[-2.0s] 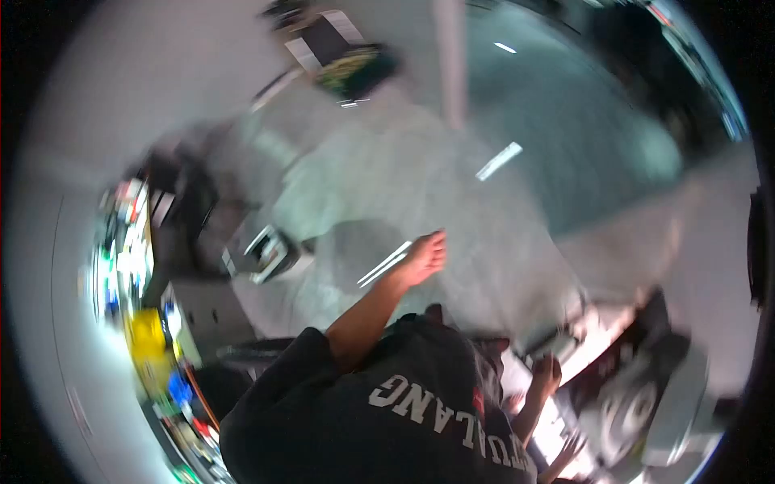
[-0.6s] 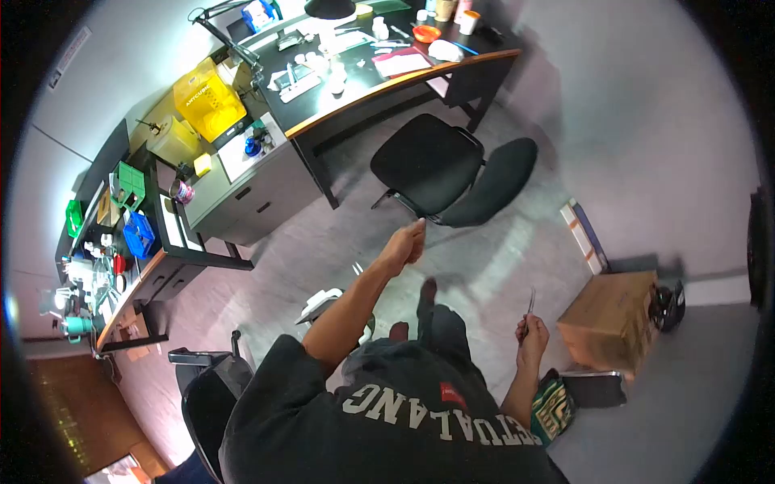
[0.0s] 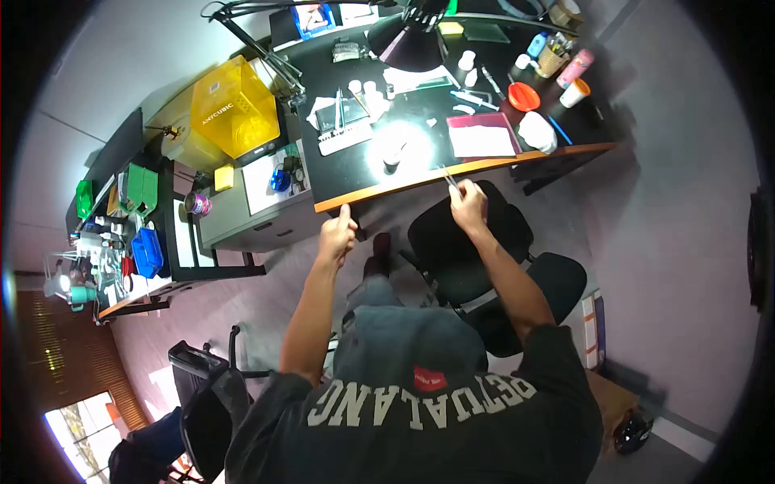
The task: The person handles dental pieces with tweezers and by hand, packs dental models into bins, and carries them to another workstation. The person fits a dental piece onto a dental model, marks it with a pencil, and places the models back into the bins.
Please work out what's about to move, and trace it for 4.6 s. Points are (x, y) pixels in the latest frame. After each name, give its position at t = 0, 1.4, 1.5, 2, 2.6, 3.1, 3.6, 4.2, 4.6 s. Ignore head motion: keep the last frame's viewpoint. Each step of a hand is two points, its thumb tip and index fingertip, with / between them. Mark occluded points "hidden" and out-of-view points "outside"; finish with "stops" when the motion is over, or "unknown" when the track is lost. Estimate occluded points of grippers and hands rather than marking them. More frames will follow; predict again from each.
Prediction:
metal tweezers: (449, 177) (413, 122) stops
small dental crown: hidden (359, 148) (360, 149) (364, 141) (363, 133) (360, 129) (362, 125) (360, 135) (356, 126)
left hand: (347, 205)/(353, 226) (352, 146)/(371, 147) (354, 147)/(370, 148) (354, 141)/(361, 140) (356, 133)/(358, 128) (356, 130)/(357, 124) (355, 127)/(358, 124) (355, 134)/(360, 127) (349, 128)/(354, 121)
right hand: (453, 186)/(461, 190) (361, 146)/(362, 139) (362, 146)/(362, 141) (366, 138)/(368, 138) (362, 137)/(367, 132) (359, 133)/(364, 128) (364, 124)/(367, 122) (371, 135)/(372, 134) (363, 128)/(362, 123)

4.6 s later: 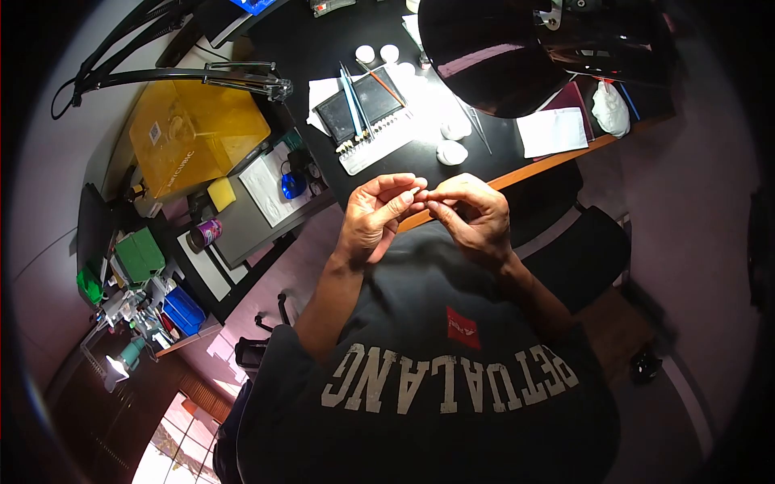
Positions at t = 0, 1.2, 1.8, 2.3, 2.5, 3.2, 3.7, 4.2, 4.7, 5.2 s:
small dental crown: (415, 192) (424, 209) (419, 206) (419, 207) (422, 208) (417, 202) (404, 194) (405, 192) (409, 193) (413, 196)
left hand: (405, 197)/(410, 179) (417, 215)/(416, 202) (414, 208)/(412, 195) (415, 213)/(416, 198) (417, 216)/(418, 199) (412, 206)/(418, 196) (395, 192)/(404, 190) (396, 190)/(405, 189) (400, 194)/(409, 187) (405, 199)/(411, 191)

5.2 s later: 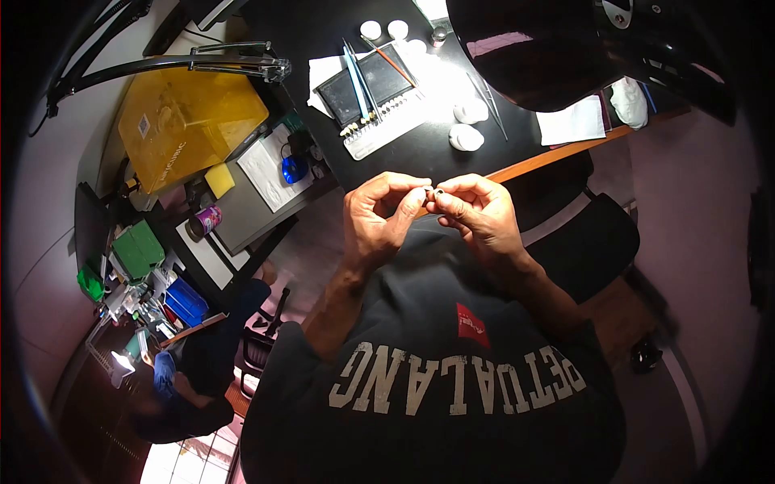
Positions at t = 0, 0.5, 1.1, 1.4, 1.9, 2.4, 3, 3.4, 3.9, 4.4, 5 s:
small dental crown: (429, 190) (433, 193) (433, 198) (432, 203) (443, 223) (431, 237) (419, 251) (402, 246) (381, 240) (373, 247) (404, 239)
green plastic bin: (138, 249) (138, 249) (138, 249) (138, 249) (138, 249) (138, 249) (138, 249) (138, 249) (138, 249) (144, 247) (158, 270)
left hand: (420, 193)/(426, 185) (426, 201)/(430, 190) (429, 204)/(428, 194) (426, 207)/(423, 193) (438, 227)/(435, 216) (466, 261)/(462, 254) (383, 285)/(373, 274) (181, 263)/(172, 270) (158, 244)/(156, 253) (160, 245)/(157, 252) (178, 269)/(172, 273)
right hand: (445, 199)/(439, 188) (444, 201)/(436, 187) (444, 194)/(437, 192) (444, 192)/(433, 193) (449, 218)/(436, 216) (476, 252)/(460, 251) (425, 252)/(424, 250) (382, 223)/(383, 220) (381, 243)/(382, 243) (375, 250)/(375, 251) (404, 243)/(404, 241)

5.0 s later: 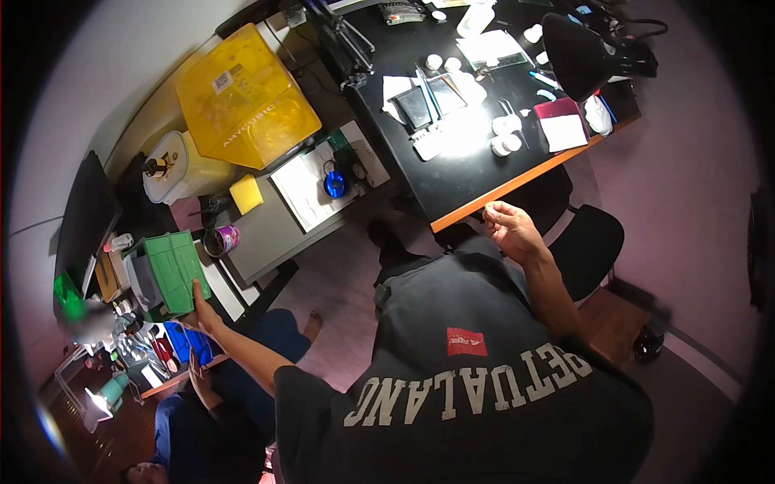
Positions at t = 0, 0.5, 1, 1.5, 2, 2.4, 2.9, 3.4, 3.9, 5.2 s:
green plastic bin: (170, 275) (349, 228) (459, 185) (465, 179) (477, 175) (480, 188) (482, 172) (491, 168) stops
folded paper slip: (148, 278) (325, 221) (449, 180) (460, 174) (474, 171) (477, 184) (488, 166) (503, 160) (491, 161) (465, 207)
yellowish plaster dental model: hidden hidden (446, 221) (453, 214) (469, 210) (471, 224) (458, 193) stops
left hand: (195, 280)/(183, 287) (377, 248)/(327, 256) (484, 207)/(445, 210) (493, 200)/(452, 203) (508, 195)/(468, 197) (506, 213)/(470, 212) (497, 210)/(449, 184) (495, 193)/(503, 165) (474, 176)/(481, 157) (476, 192)/(468, 192)
right hand: (490, 210)/(489, 210) (536, 191)/(532, 190) (558, 174)/(556, 175) (551, 173)/(549, 174) (531, 164)/(530, 165) (525, 163)/(525, 163) (526, 159)/(527, 160) stops

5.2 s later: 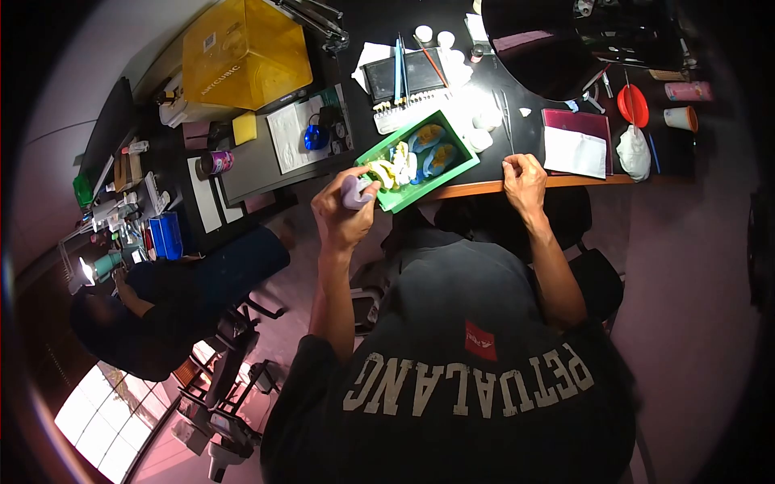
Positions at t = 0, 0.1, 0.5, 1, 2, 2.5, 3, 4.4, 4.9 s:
small dental crown: hidden hidden hidden hidden hidden (508, 168) (402, 182) (418, 196) (420, 186)
folded paper slip: (355, 192) (366, 193) (366, 186) (358, 193) (376, 195) (343, 184) (340, 202) (359, 202) (354, 203)
yellowish plaster dental model: (380, 174) (380, 174) (380, 174) (380, 174) (388, 173) (386, 172) (382, 180) (411, 188) (406, 187)
left hand: (376, 180)/(366, 178) (386, 183)/(377, 174) (392, 180)/(379, 166) (383, 191)/(368, 169) (374, 195)/(380, 178) (369, 177)/(365, 170) (365, 190)/(367, 200) (393, 195)/(398, 198) (394, 196)/(400, 196)
right hand: (508, 163)/(509, 161) (508, 163)/(509, 161) (508, 163)/(509, 163) (508, 163)/(509, 162) (520, 167)/(517, 161) (517, 174)/(512, 165) (405, 193)/(410, 183) (424, 201)/(426, 197) (424, 197)/(427, 186)

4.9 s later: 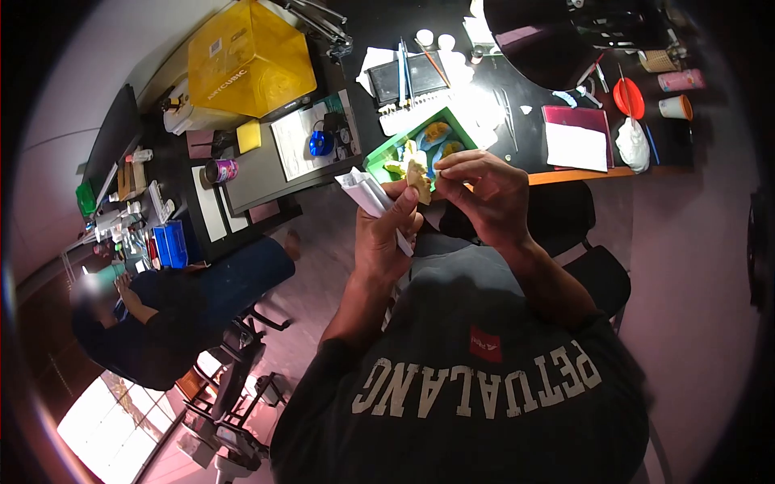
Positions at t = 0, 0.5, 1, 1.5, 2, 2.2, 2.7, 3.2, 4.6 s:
left hand: (408, 187)/(413, 188) (420, 191)/(422, 182) (410, 183)/(413, 186) (418, 185)/(420, 185) (424, 184)/(428, 181) (420, 183)/(423, 188) (405, 181)/(411, 183) (401, 183)/(411, 178) (413, 188)/(414, 174)
right hand: (438, 185)/(441, 175) (437, 185)/(436, 175) (439, 183)/(433, 173) (436, 182)/(433, 172) (438, 177)/(437, 172) (436, 181)/(436, 176) (435, 190)/(435, 173) (433, 196)/(427, 166) (434, 180)/(427, 162)

